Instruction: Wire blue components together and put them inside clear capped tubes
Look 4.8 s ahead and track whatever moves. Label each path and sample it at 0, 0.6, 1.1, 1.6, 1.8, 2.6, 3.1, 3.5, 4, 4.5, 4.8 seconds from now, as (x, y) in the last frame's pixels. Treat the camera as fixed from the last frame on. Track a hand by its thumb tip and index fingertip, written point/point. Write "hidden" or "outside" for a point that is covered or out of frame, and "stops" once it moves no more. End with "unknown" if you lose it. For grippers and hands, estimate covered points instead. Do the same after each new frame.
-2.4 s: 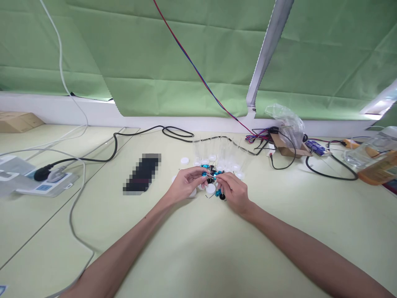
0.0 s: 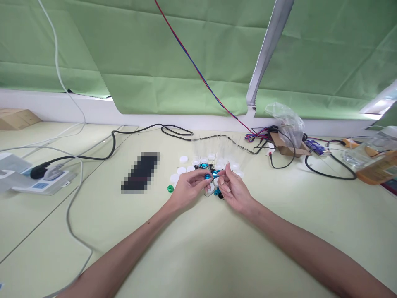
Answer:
right hand: (227, 162)/(220, 175) (225, 164)/(220, 176) (219, 168)/(216, 174) (218, 169)/(217, 175) (218, 170)/(218, 176) (218, 170)/(219, 175) (219, 169)/(219, 175) (219, 170)/(218, 175) (219, 170)/(217, 175) (221, 169)/(218, 173) (222, 167)/(219, 172)

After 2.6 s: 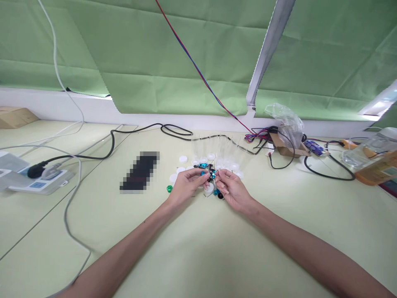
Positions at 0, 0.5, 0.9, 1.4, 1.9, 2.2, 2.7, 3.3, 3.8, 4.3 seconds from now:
blue component with thin wire: (203, 173) (207, 174) (207, 175) (206, 175) (205, 175) (206, 176) (207, 177) (206, 178) (204, 177) (187, 162)
left hand: (211, 175)/(211, 174) (212, 177)/(209, 174) (213, 178)/(208, 175) (212, 178)/(206, 175) (211, 178)/(209, 172) (213, 179)/(210, 174) (213, 180)/(212, 176) (212, 180)/(214, 176) (213, 179)/(213, 176) (195, 162)/(194, 161)

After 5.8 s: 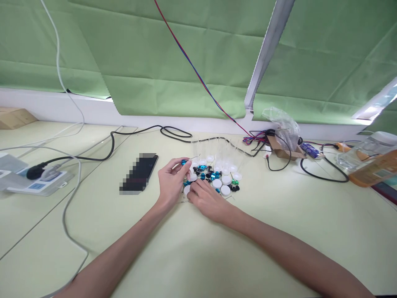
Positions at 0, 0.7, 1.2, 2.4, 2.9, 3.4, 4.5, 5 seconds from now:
blue component with thin wire: (184, 162) (183, 163) (174, 160) (201, 176) (202, 179) (202, 179) (196, 171) (200, 174)
left hand: (192, 163)/(191, 161) (191, 162)/(190, 161) (182, 159)/(181, 158) (209, 176)/(208, 177) (211, 180)/(210, 178) (211, 180)/(210, 179) (203, 171)/(202, 171) (208, 176)/(206, 176)
right hand: (195, 195)/(193, 199) (200, 193)/(196, 199) (205, 180)/(205, 181) (208, 168)/(209, 151) (207, 169)/(206, 156) (207, 171)/(203, 158) (218, 174)/(215, 167) (220, 177)/(215, 178)

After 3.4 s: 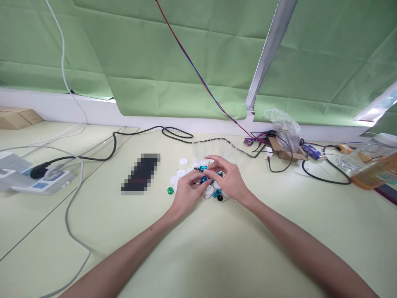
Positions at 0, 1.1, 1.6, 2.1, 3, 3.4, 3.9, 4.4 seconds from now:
blue component with thin wire: (203, 180) (197, 172) (201, 175) stops
left hand: (212, 181)/(211, 180) (204, 172)/(203, 172) (209, 177)/(207, 176) (211, 178)/(209, 177) stops
right hand: (209, 171)/(204, 159) (219, 175)/(216, 168) (221, 178)/(217, 179) (221, 177)/(217, 179) (219, 180)/(217, 173) (218, 180)/(217, 175) (218, 178)/(218, 178) (218, 180)/(215, 180)

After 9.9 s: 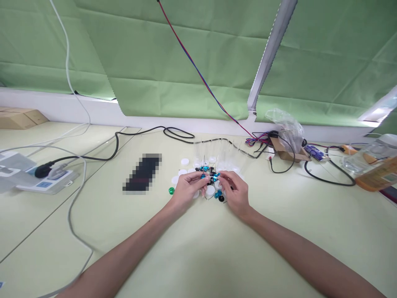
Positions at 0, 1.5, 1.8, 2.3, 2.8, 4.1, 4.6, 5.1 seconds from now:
right hand: (222, 179)/(219, 175) (219, 182)/(216, 176) (219, 182)/(215, 178) (221, 178)/(219, 184) (220, 180)/(220, 174) (218, 182)/(214, 177) (220, 181)/(215, 184) (222, 180)/(218, 177)

